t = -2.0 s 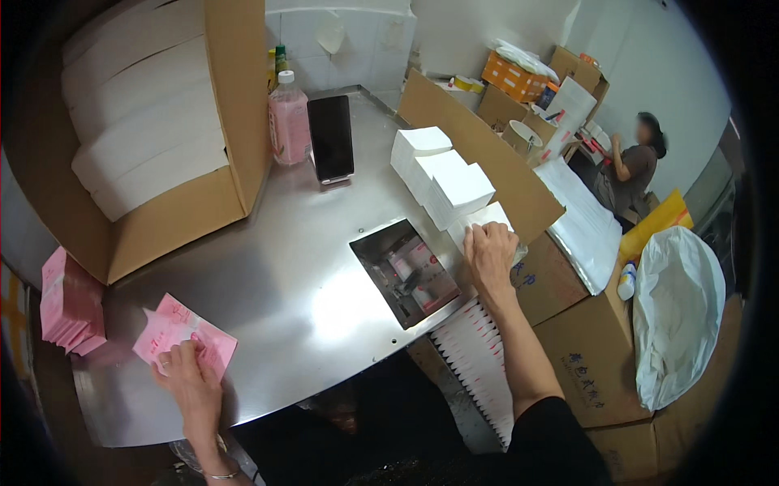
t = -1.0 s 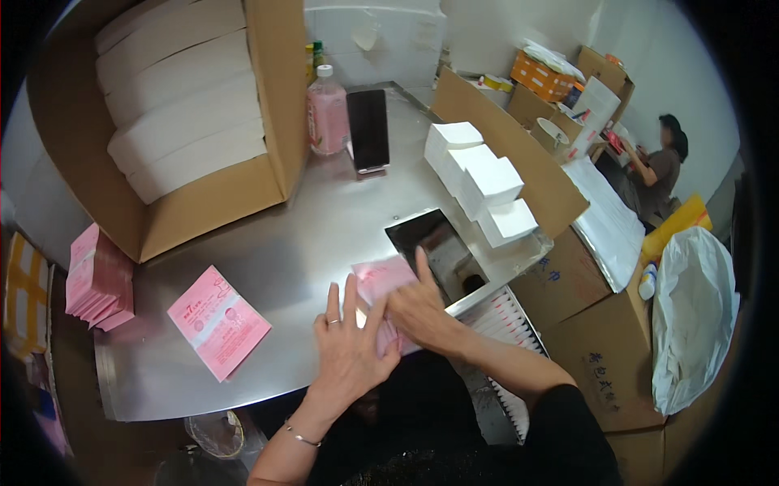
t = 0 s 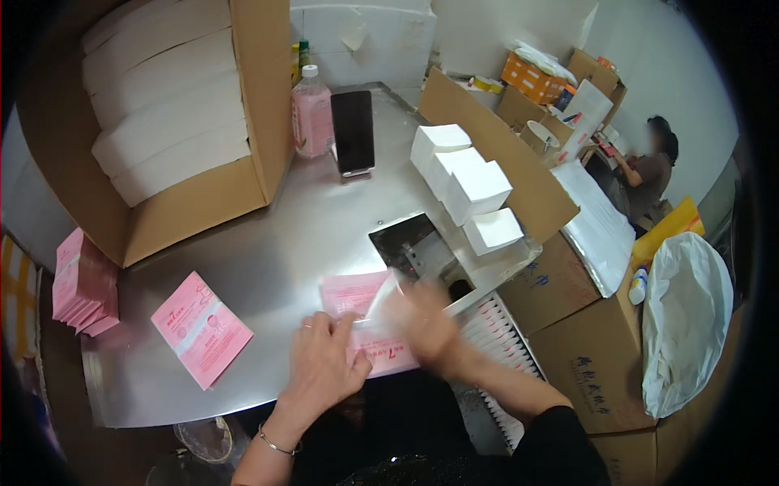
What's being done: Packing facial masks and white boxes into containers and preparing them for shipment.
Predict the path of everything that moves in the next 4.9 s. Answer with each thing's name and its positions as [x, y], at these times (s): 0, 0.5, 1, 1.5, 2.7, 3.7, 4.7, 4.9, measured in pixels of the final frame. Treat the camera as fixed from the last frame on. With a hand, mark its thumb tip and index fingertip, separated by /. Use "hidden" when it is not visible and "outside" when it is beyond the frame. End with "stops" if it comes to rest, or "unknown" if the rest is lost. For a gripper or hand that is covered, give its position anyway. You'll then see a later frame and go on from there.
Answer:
pink plastic tissue sleeve: [369, 323] [412, 266] [439, 269] hidden hidden hidden hidden hidden
pink plastic tissue sleeve: [201, 329] [201, 329] [190, 324] [354, 309] [366, 324] [441, 270] hidden hidden
pink plastic tissue sleeve: hidden hidden hidden [197, 331] [197, 331] [198, 327] [329, 320] [333, 317]
white folded tissue bundle: hidden hidden [494, 223] [362, 339] [376, 351] hidden hidden hidden
white folded tissue bundle: hidden hidden hidden [489, 232] [444, 249] hidden hidden hidden
white folded tissue bundle: hidden hidden hidden hidden [491, 235] [492, 232] [304, 309] [308, 316]
left hand: [358, 356]/[355, 322] [324, 360]/[326, 339] [212, 347]/[208, 341] [355, 347]/[349, 319] [366, 358]/[357, 326] [203, 362]/[199, 348] [344, 338]/[333, 308] [351, 334]/[331, 307]
right hand: [411, 323]/[398, 303] [418, 273]/[422, 271] [484, 238]/[487, 238] [391, 339]/[376, 319] [453, 277]/[447, 254] [481, 243]/[487, 245] [455, 257]/[458, 247] [469, 249]/[476, 243]

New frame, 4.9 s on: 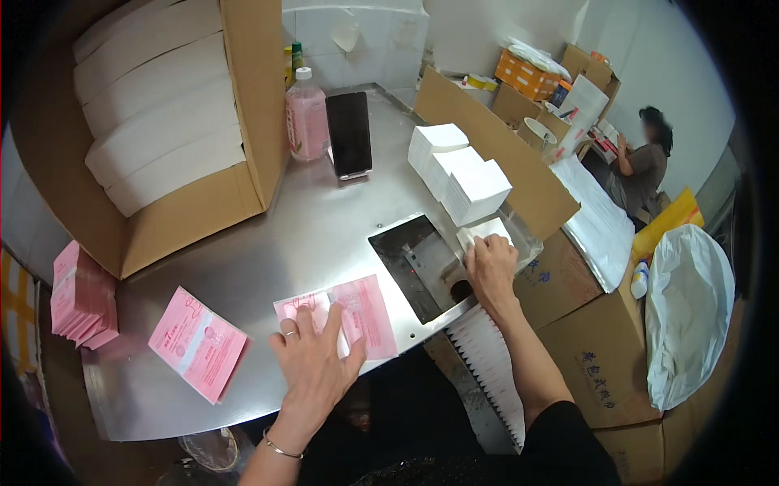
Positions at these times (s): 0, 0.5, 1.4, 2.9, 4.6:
pink plastic tissue sleeve: [335, 321] [364, 329] [422, 272] hidden hidden
pink plastic tissue sleeve: [198, 344] [198, 344] [198, 344] [342, 324] [338, 319]
white folded tissue bundle: [309, 322] [374, 358] hidden hidden hidden
white folded tissue bundle: [484, 234] [420, 261] hidden hidden hidden
white folded tissue bundle: hidden [479, 239] [470, 239] [318, 305] [349, 342]
left hand: [354, 337]/[332, 311] [363, 360]/[360, 327] unknown
right hand: [470, 247]/[477, 240] [436, 282]/[427, 258] [472, 246]/[470, 234] [396, 302]/[393, 284] [469, 191]/[472, 186]

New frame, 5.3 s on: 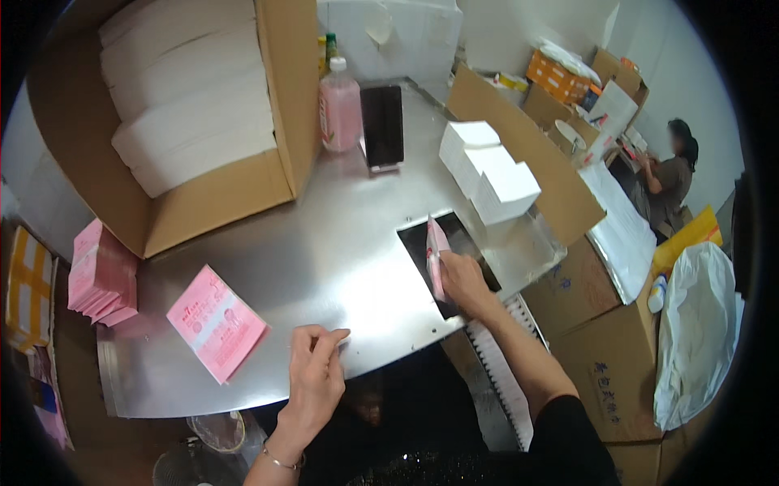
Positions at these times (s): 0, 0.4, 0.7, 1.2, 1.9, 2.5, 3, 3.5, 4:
pink plastic tissue sleeve: [437, 256] [467, 270] [467, 270] hidden hidden hidden hidden hidden hidden
pink plastic tissue sleeve: [217, 323] [215, 309] [207, 311] [379, 317] [371, 311] [389, 319] [433, 258] [463, 264] hidden
pink plastic tissue sleeve: hidden hidden hidden [215, 322] [215, 322] [215, 322] [215, 322] [189, 308] [354, 312]
stack of white folded tissues: [506, 192] [503, 192] [514, 210] [509, 216] stops
white folded tissue bundle: hidden hidden hidden [524, 204] [343, 304] [398, 346] hidden hidden hidden
white folded tissue bundle: hidden hidden hidden hidden [521, 202] [443, 250] hidden hidden hidden
left hand: [344, 345]/[346, 319] [220, 328]/[212, 318] [230, 335]/[228, 327] [375, 340]/[369, 327] [378, 338]/[362, 301] [378, 348]/[371, 313] [333, 349]/[332, 328] [220, 343]/[217, 335] [370, 338]/[369, 325]
right hand: [426, 267]/[429, 264] [488, 206]/[500, 182] [499, 221]/[511, 203] [505, 224]/[505, 204] [489, 234]/[496, 219] [451, 293]/[444, 269] [435, 273]/[433, 266] [503, 214]/[506, 213] [516, 218]/[513, 207]

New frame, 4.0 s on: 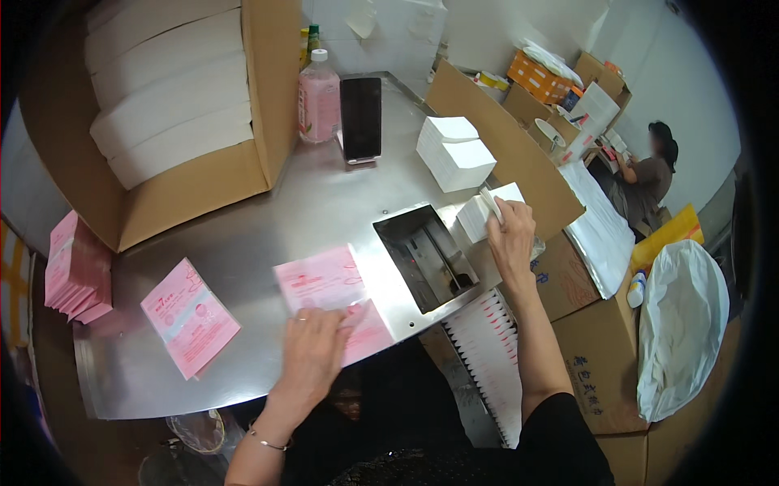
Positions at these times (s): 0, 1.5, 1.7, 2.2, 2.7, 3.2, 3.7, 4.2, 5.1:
pink plastic tissue sleeve: [332, 306] [363, 314] [359, 320] [408, 250] [441, 263] hidden hidden hidden hidden
pink plastic tissue sleeve: [190, 317] [190, 317] [190, 317] [190, 317] [177, 310] [355, 314] [252, 298] [223, 323] [363, 277]
pink plastic tissue sleeve: hidden hidden hidden hidden [203, 318] [291, 317] [291, 336] [278, 336] [278, 336]
white folded tissue bundle: [500, 202] [368, 345] [368, 351] hidden hidden hidden hidden hidden hidden
white folded tissue bundle: hidden [498, 201] [412, 251] hidden hidden hidden hidden hidden hidden
white folded tissue bundle: hidden hidden [490, 206] [490, 206] [491, 203] [357, 352] [227, 295] [236, 350] hidden
left hand: [349, 334]/[347, 320] [360, 340]/[353, 313] [354, 350]/[347, 318] [283, 346]/[285, 324] [209, 336]/[207, 323] [350, 349]/[334, 308] [270, 328]/[250, 300] [248, 343]/[216, 336] [324, 344]/[311, 301]
right hand: [495, 215]/[493, 204] [490, 216]/[488, 201] [424, 291]/[417, 268] [412, 261]/[409, 259] [478, 212]/[481, 212] [370, 360]/[352, 342] [464, 234]/[471, 220] [483, 220]/[483, 220] [363, 272]/[362, 264]

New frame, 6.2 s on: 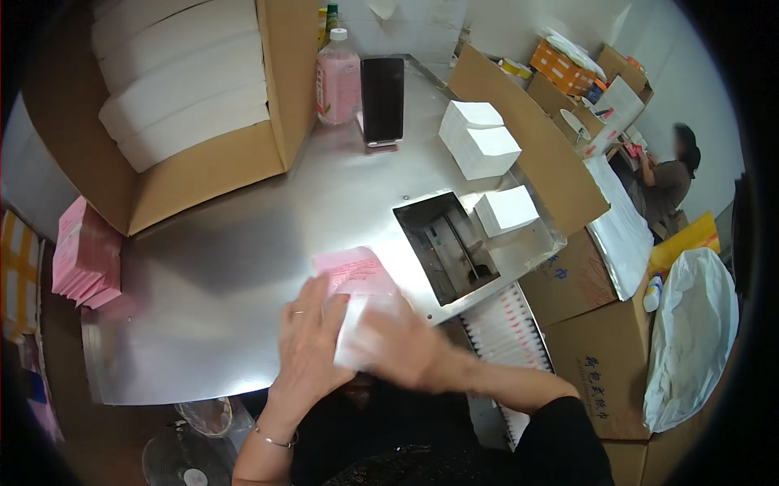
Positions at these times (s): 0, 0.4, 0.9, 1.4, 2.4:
pink plastic tissue sleeve: [362, 300] [336, 298] [343, 295] [364, 258] hidden
white folded tissue bundle: [363, 330] [308, 279] [352, 329] hidden hidden
white folded tissue bundle: [511, 205] [511, 205] [511, 203] [371, 240] hidden
left hand: [353, 340]/[341, 299] [349, 330]/[330, 286] [357, 326]/[336, 306] [374, 337]/[365, 290] [97, 232]/[69, 224]
right hand: [391, 340]/[374, 321] [410, 286]/[404, 259] [501, 220]/[502, 204] [368, 274]/[365, 257] [372, 305]/[366, 298]

